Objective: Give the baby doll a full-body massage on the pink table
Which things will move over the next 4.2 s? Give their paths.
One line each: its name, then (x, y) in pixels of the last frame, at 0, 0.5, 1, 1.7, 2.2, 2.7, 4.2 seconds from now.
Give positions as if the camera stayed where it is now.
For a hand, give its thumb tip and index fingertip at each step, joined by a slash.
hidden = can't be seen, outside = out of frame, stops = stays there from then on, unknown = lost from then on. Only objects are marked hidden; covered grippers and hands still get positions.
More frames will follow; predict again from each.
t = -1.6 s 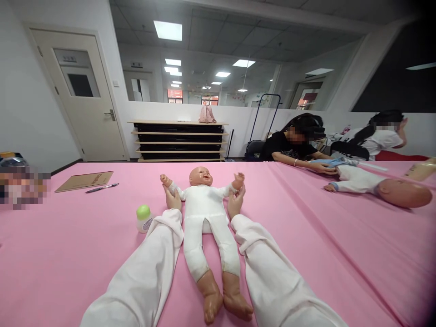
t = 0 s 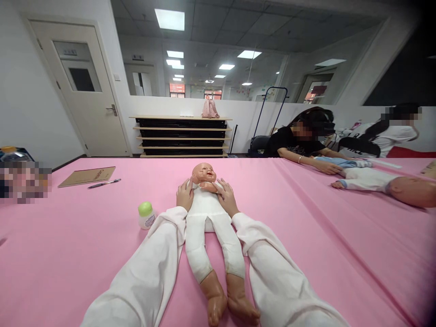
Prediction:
left hand: (191, 190)/(192, 177) (188, 188)/(186, 176) (186, 186)/(177, 176) (176, 187)/(165, 184) (189, 192)/(196, 181) (174, 188)/(164, 184) (183, 186)/(174, 177)

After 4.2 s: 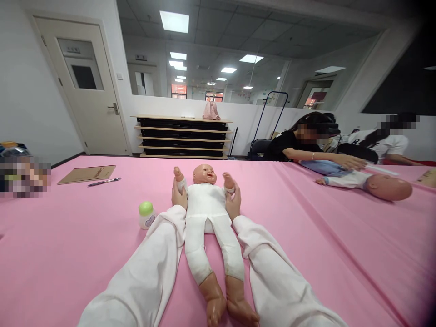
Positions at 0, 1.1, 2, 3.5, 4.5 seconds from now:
right hand: (228, 192)/(232, 180) (229, 192)/(235, 181) (240, 192)/(250, 188) (226, 193)/(229, 181) (238, 191)/(249, 187)

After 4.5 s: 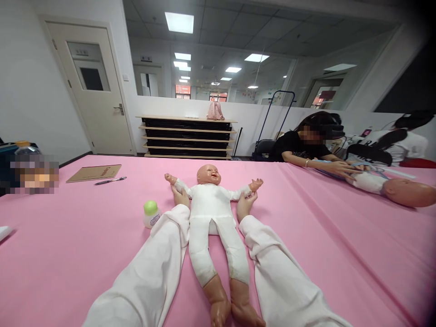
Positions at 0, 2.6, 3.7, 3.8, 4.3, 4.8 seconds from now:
left hand: (181, 188)/(170, 183) (190, 188)/(184, 176) (189, 187)/(182, 177) (192, 189)/(189, 177) (191, 189)/(189, 177) unknown
right hand: (243, 192)/(254, 188) (233, 194)/(235, 182) (232, 194)/(231, 182) (229, 196)/(223, 185) (232, 193)/(234, 182) (235, 193)/(239, 181)

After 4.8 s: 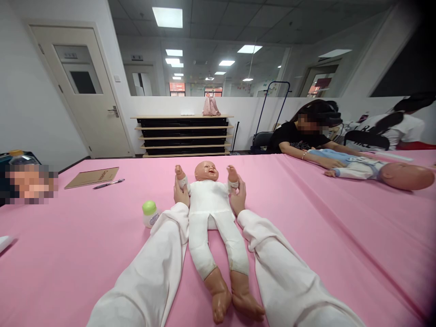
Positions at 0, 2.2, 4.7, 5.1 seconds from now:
right hand: (232, 188)/(236, 176) (232, 187)/(235, 176) (247, 235)/(238, 228) (198, 246)/(196, 250)

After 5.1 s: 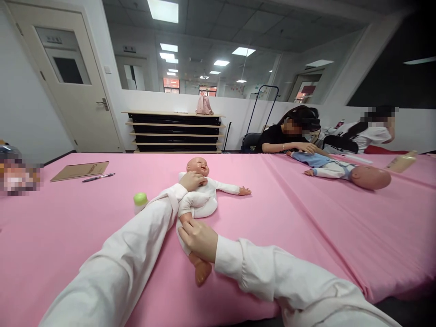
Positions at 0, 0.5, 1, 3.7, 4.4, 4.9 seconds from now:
right hand: (186, 230)/(184, 234) (245, 264)/(245, 255) (238, 239)/(235, 232) (255, 277)/(248, 261) (235, 188)/(228, 187) (248, 188)/(248, 182)

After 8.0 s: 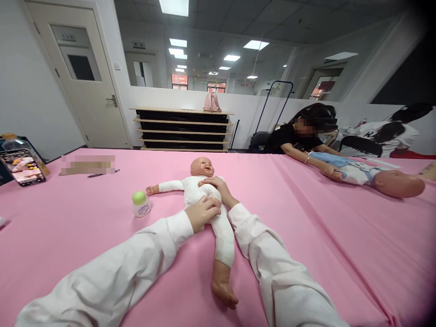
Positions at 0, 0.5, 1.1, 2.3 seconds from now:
left hand: (206, 215)/(220, 215) (189, 248)/(205, 250) (188, 249)/(208, 249) (178, 291)/(194, 288)
right hand: (207, 185)/(201, 183) (242, 176)/(242, 172) (232, 169)/(232, 164) (252, 178)/(250, 176)

